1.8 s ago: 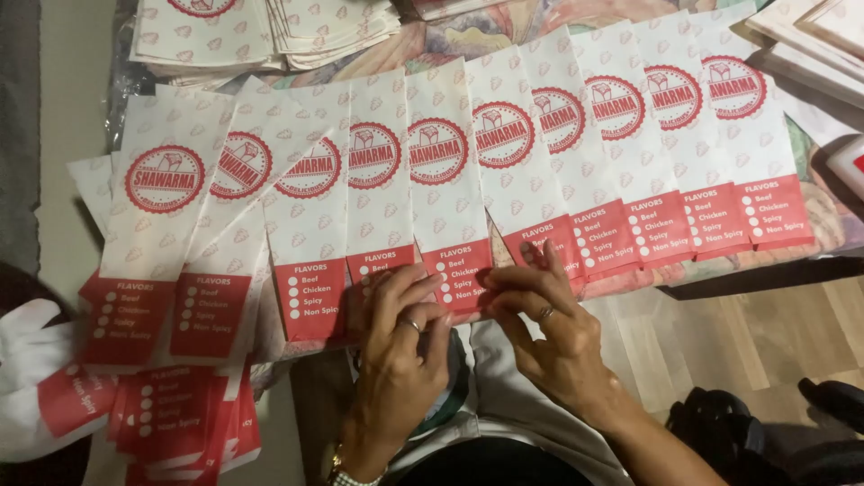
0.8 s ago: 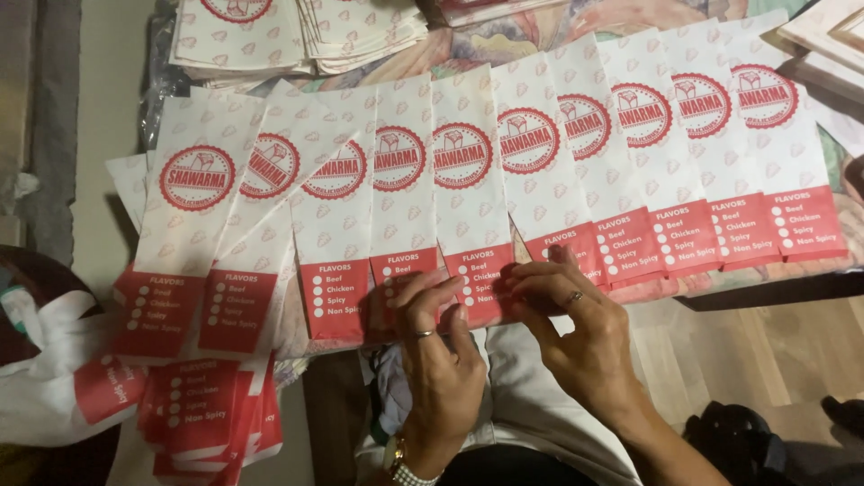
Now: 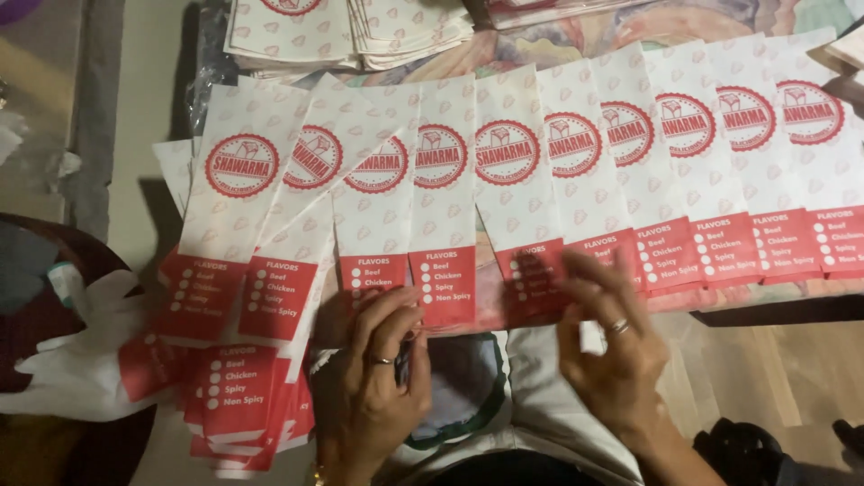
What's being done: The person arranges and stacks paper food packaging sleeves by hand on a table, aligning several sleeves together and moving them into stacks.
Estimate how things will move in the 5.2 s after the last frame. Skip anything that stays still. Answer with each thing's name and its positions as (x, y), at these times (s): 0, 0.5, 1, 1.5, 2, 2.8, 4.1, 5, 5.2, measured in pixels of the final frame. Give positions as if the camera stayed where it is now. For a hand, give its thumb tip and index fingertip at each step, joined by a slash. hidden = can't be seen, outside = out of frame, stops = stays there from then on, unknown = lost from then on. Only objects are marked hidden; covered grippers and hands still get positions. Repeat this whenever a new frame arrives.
red and white shawarma sleeve: (443, 201) (443, 207) (442, 204) (441, 205) (441, 207) (439, 209) (482, 198) stops
red and white shawarma sleeve: (374, 208) (374, 208) (374, 208) (374, 208) (374, 208) (374, 208) (403, 216) stops
left hand: (417, 326)/(418, 313) (441, 332)/(433, 321) (429, 325)/(429, 322) (461, 315)/(424, 299) (420, 314)/(409, 297) (381, 321)/(385, 312) (394, 339)/(390, 328) (390, 326)/(381, 335) (391, 323)/(379, 319)
right hand: (579, 298)/(562, 278) (474, 344)/(468, 325) (481, 328)/(475, 316) (467, 317)/(476, 320) (472, 309)/(476, 307) (472, 315)/(468, 307) (429, 347)/(417, 332) (426, 323)/(428, 334) (427, 321)/(434, 323)

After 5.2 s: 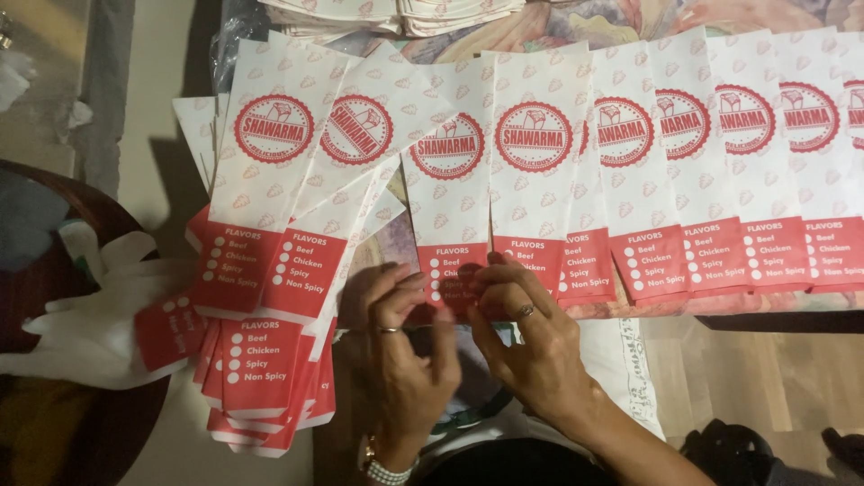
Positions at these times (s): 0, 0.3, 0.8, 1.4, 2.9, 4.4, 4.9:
bunch of red and white shawarma sleeves: (718, 165) (718, 165) (718, 165) (718, 165) (678, 178) (612, 197) (595, 120)
left hand: (438, 303)/(424, 298) (430, 298)/(400, 284) (408, 297)/(404, 279) (429, 303)/(398, 284) (472, 250)/(439, 220) (581, 219)/(547, 148) (550, 148)/(540, 132)
right hand: (475, 303)/(482, 306) (478, 302)/(484, 304) (484, 293)/(484, 295) (475, 292)/(487, 290) outside (624, 242)/(634, 205) (692, 189)/(688, 66)

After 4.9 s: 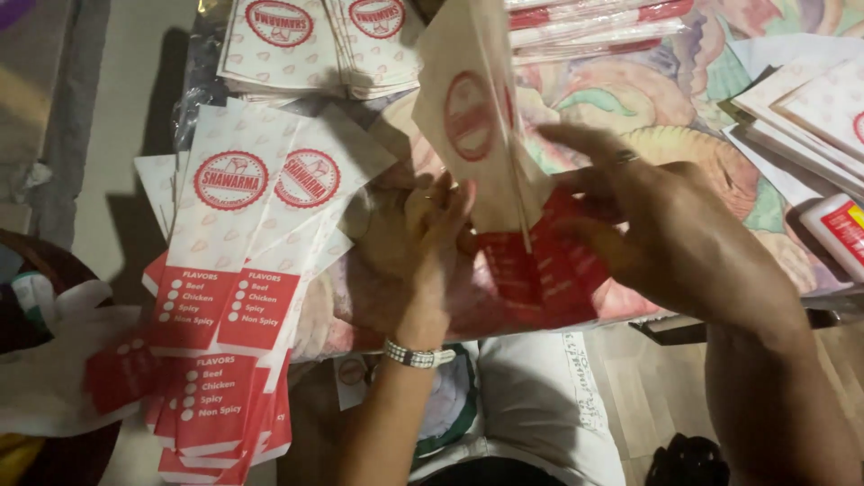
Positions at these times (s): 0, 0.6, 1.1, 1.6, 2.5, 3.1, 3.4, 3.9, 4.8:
bunch of red and white shawarma sleeves: (497, 169) (451, 173) (488, 168) (531, 242) (521, 257) (517, 253) (521, 245) stops
left hand: (465, 193)/(459, 180) (461, 204)/(441, 180) (505, 223)/(453, 243) (423, 271)/(394, 240) (441, 267)/(403, 212) (435, 271)/(410, 210) (441, 269)/(409, 214) stops
right hand: (554, 219)/(536, 131) (595, 358)/(619, 195) (575, 232)/(635, 179) (631, 255)/(633, 219) (743, 233)/(687, 202) (647, 258)/(651, 248) (659, 248)/(660, 240) (655, 269)/(672, 239) (647, 266)/(661, 245)

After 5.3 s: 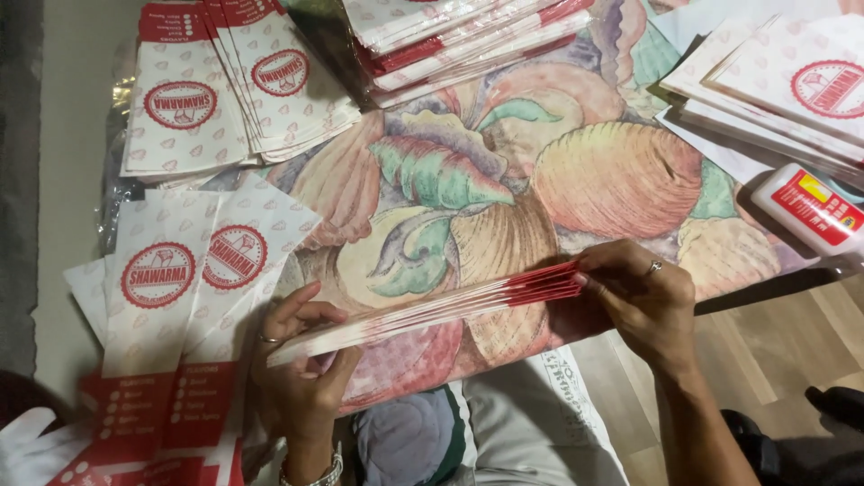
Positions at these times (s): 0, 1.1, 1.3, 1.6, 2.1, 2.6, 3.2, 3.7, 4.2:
right hand: (575, 282)/(580, 265) (570, 269)/(565, 266) (572, 281)/(564, 263) (582, 271)/(575, 262) (583, 265)/(584, 249) (579, 282)/(573, 265) (590, 280)/(585, 261) (580, 265)/(580, 253) (580, 266)/(577, 250)

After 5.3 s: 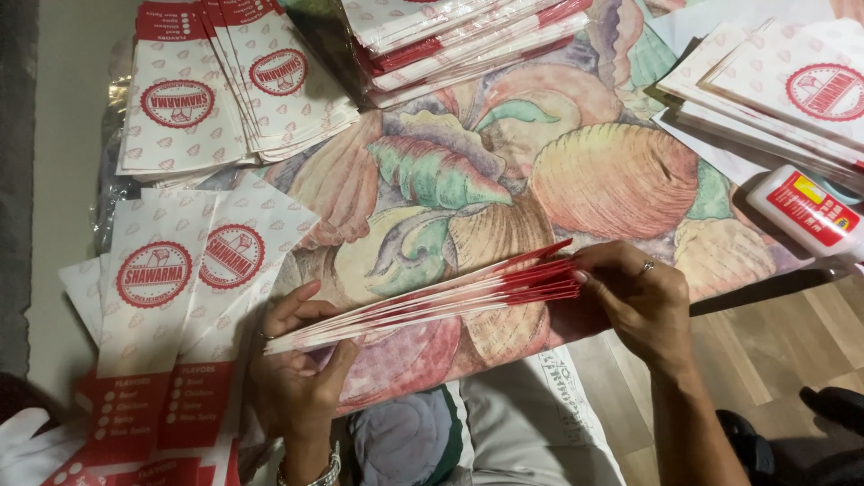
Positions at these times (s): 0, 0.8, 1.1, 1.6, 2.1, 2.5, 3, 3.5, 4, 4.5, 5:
bunch of red and white shawarma sleeves: (425, 302) (421, 306) (424, 322) (427, 321) (427, 320) (427, 316) (428, 314) (431, 325) (428, 320) stops
left hand: (357, 333)/(323, 288) (357, 331)/(314, 285) (350, 344)/(302, 295) (356, 339)/(317, 289) stops
right hand: (574, 277)/(574, 264) (562, 299)/(566, 235) (552, 313)/(581, 223) (562, 319)/(587, 236) (591, 319)/(567, 261) (578, 282)/(566, 262) (574, 277)/(574, 259) (578, 292)/(577, 259) (586, 279)/(570, 245) (588, 277)/(584, 264) (591, 273)/(584, 250)

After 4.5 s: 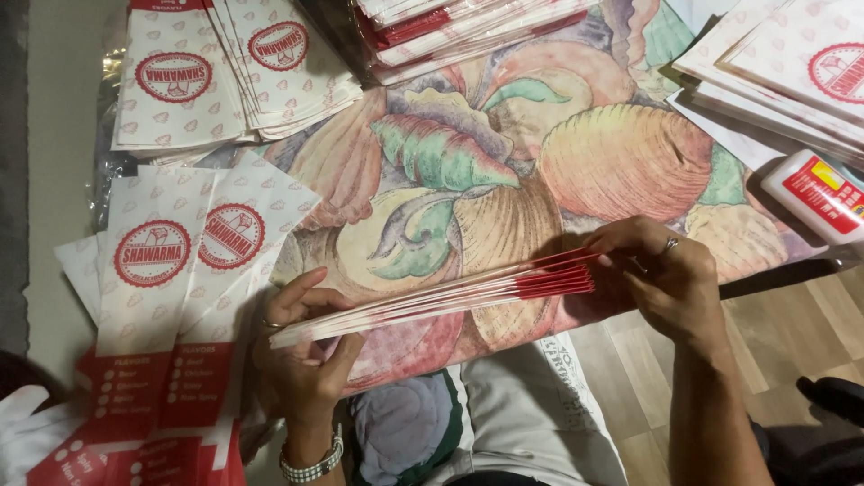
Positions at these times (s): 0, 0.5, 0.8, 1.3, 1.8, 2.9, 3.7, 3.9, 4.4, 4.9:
bunch of red and white shawarma sleeves: (433, 298) (432, 298) (430, 299) (418, 300) (401, 333) (407, 419) (474, 473) outside (478, 473) (475, 471)
left hand: (361, 321)/(321, 272) (359, 324)/(320, 271) (358, 317)/(319, 274) (361, 329)/(315, 281) (328, 360)/(297, 321) (311, 452)/(278, 437) (486, 456)/outside (493, 478)/outside (465, 469)/(460, 470) (502, 462)/(471, 463)
right hand: (597, 261)/(593, 248) (600, 257)/(595, 233) (578, 315)/(572, 237) (542, 297)/(558, 237) (531, 311)/(532, 286) (567, 372)/(569, 323) (488, 484)/(490, 474) outside/(509, 473) outside/(473, 440) (489, 474)/(491, 466)

